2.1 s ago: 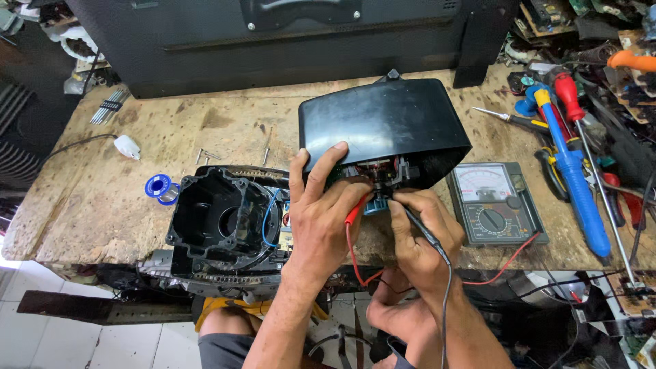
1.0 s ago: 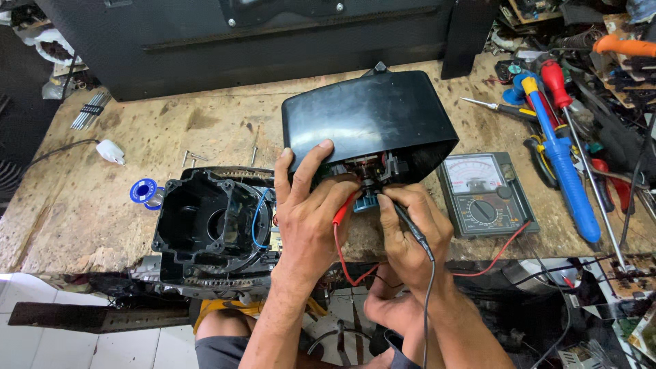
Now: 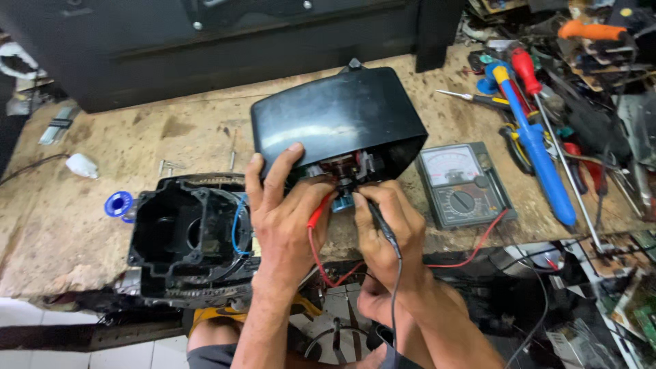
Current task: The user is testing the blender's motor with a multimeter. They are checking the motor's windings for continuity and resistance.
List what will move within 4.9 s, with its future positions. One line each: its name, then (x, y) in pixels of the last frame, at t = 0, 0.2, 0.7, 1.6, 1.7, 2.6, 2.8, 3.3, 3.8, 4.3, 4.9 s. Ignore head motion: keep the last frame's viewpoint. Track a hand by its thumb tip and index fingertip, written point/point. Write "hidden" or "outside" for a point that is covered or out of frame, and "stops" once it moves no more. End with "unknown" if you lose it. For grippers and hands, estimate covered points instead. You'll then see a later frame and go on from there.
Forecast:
black multimeter probe: (382, 223) (375, 224) (361, 227) (395, 219) (394, 219) (390, 223) (389, 223) (365, 197) (352, 210) (400, 229) (395, 221)
right hand: (359, 195)/(359, 193) (353, 200)/(352, 191) (343, 214)/(342, 196) (365, 194)/(366, 190) (365, 194)/(366, 190) (363, 192)/(363, 188) (363, 195)/(363, 188) (336, 214)/(349, 198) (359, 211)/(335, 214) (367, 203)/(360, 183) (363, 194)/(363, 189)

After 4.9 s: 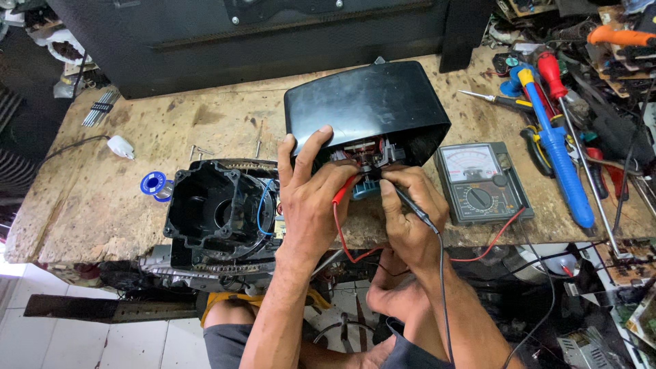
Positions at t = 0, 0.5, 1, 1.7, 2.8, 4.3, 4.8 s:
red multimeter probe: (343, 190) (344, 191) (343, 191) (341, 153) (338, 138) (366, 341) (364, 335)
black multimeter probe: (414, 207) (412, 207) (412, 208) (447, 190) (412, 222) (423, 173) (422, 177)
left hand: (360, 172)/(357, 172) (361, 174)/(358, 175) (360, 172)/(357, 174) (358, 150)/(353, 146) (352, 135)/(351, 129) (370, 347)/(368, 347) (364, 347)/(369, 333)
right hand: (386, 181)/(385, 176) (383, 179)/(383, 176) (388, 177)/(387, 176) (430, 166)/(423, 158) (394, 223)/(393, 207) (401, 166)/(418, 145) (400, 163)/(408, 152)

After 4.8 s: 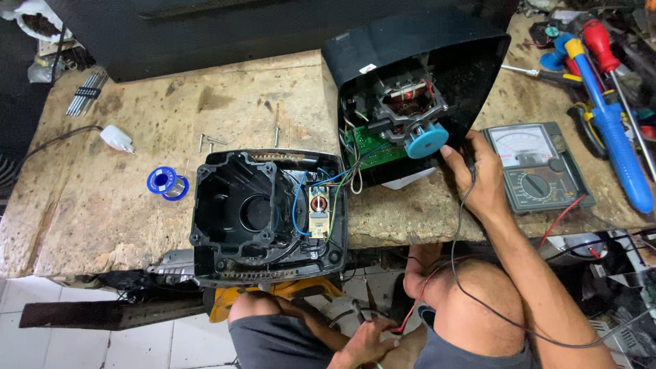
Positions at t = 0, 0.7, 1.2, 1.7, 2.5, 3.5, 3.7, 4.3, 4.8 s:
black blender housing with motor: (415, 97) (421, 93) (412, 81) (397, 65) (404, 89) (414, 91) (412, 93) (412, 96) (403, 110)
black blender base cover: (269, 215) (269, 215) (261, 204) (257, 149) (259, 160) stops
black multimeter probe: (472, 164) (486, 119) hidden hidden hidden hidden hidden hidden hidden
left hand: (396, 343)/(398, 327) (309, 290)/(213, 265) (283, 256)/(244, 259) (285, 201)/(241, 204) (280, 214)/(235, 198) (368, 41)/(374, 7) (356, 42)/(367, 22) (346, 57)/(347, 31) (341, 70)/(340, 78)
right hand: (447, 149)/(453, 136) (467, 97)/(448, 70) (474, 88)/(454, 72) (440, 76)/(436, 78) (438, 111)/(445, 95) (442, 124)/(447, 110) (446, 120)/(450, 105) (444, 119)/(448, 104) (452, 113)/(456, 102)

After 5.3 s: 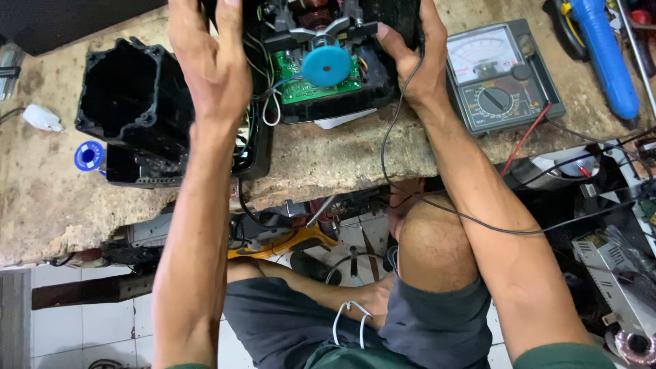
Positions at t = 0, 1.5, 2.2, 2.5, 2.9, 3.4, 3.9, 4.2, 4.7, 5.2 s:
black blender housing with motor: (320, 41) (331, 22) (323, 10) (322, 7) (322, 9) (329, 8) (331, 11) outside (325, 11) (327, 11)
red multimeter probe: hidden hidden hidden hidden (330, 254) (268, 275) (306, 145) (309, 130) (313, 128) (322, 130)
right hand: (380, 26)/outside (384, 23)/(390, 1) (382, 20)/outside (387, 14)/outside (381, 21)/outside (382, 23)/(387, 0) (381, 9)/outside outside (381, 14)/(382, 2) (381, 16)/outside

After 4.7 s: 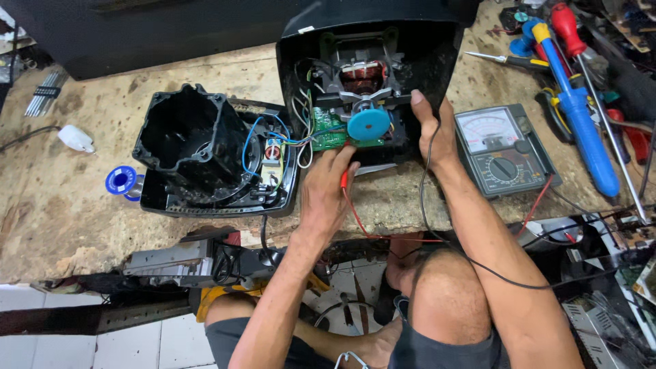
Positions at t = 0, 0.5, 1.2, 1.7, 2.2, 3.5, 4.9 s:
red multimeter probe: (345, 176) (354, 179) (354, 176) (351, 164) (350, 157) (363, 159) (365, 160)
black multimeter probe: hidden hidden (480, 156) (395, 192) (369, 194) stops
left hand: (358, 168)/(356, 150) (364, 176)/(364, 149) (365, 178)/(366, 152) (361, 160)/(365, 150) (362, 155)/(362, 145) (377, 163)/(373, 144) (381, 164)/(374, 144)
right hand: (412, 89)/(411, 79) (415, 92)/(414, 73) (470, 138)/(458, 124) (388, 191)/(382, 182) (362, 192)/(363, 178) (374, 179)/(377, 176) (373, 187)/(377, 174)

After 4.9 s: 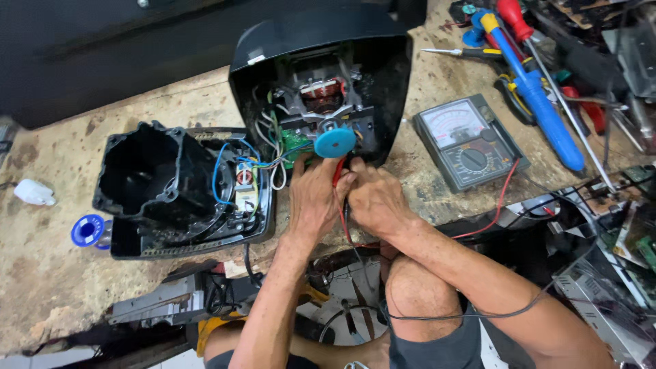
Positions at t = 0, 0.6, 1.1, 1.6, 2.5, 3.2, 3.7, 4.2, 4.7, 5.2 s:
black blender housing with motor: (322, 90) (320, 87) (319, 87) (324, 89) (332, 91) (330, 92) (330, 92) (328, 92) (328, 92) (335, 93)
red multimeter probe: (338, 172) (339, 172) (342, 170) (340, 173) (334, 181) (329, 184) (327, 185) (326, 188) (319, 190) (310, 188)
black multimeter probe: (346, 200) (346, 200) (348, 200) (351, 196) (354, 203) (357, 202) (358, 203) (359, 202) (357, 202) (373, 181)
left hand: (355, 175)/(345, 156) (355, 176)/(346, 157) (357, 175)/(346, 157) (358, 179)/(346, 158) (351, 181)/(343, 159) (340, 181)/(338, 170) (336, 179)/(335, 175) (336, 182)/(335, 170) (329, 185)/(327, 170) (317, 185)/(310, 166)
right hand: (352, 197)/(354, 183) (352, 195)/(352, 181) (353, 199)/(352, 183) (358, 197)/(353, 185) (347, 187)/(353, 188) (347, 191)/(353, 189) (349, 191)/(351, 188) (349, 188)/(351, 188) (338, 189)/(343, 186) (349, 170)/(344, 163)

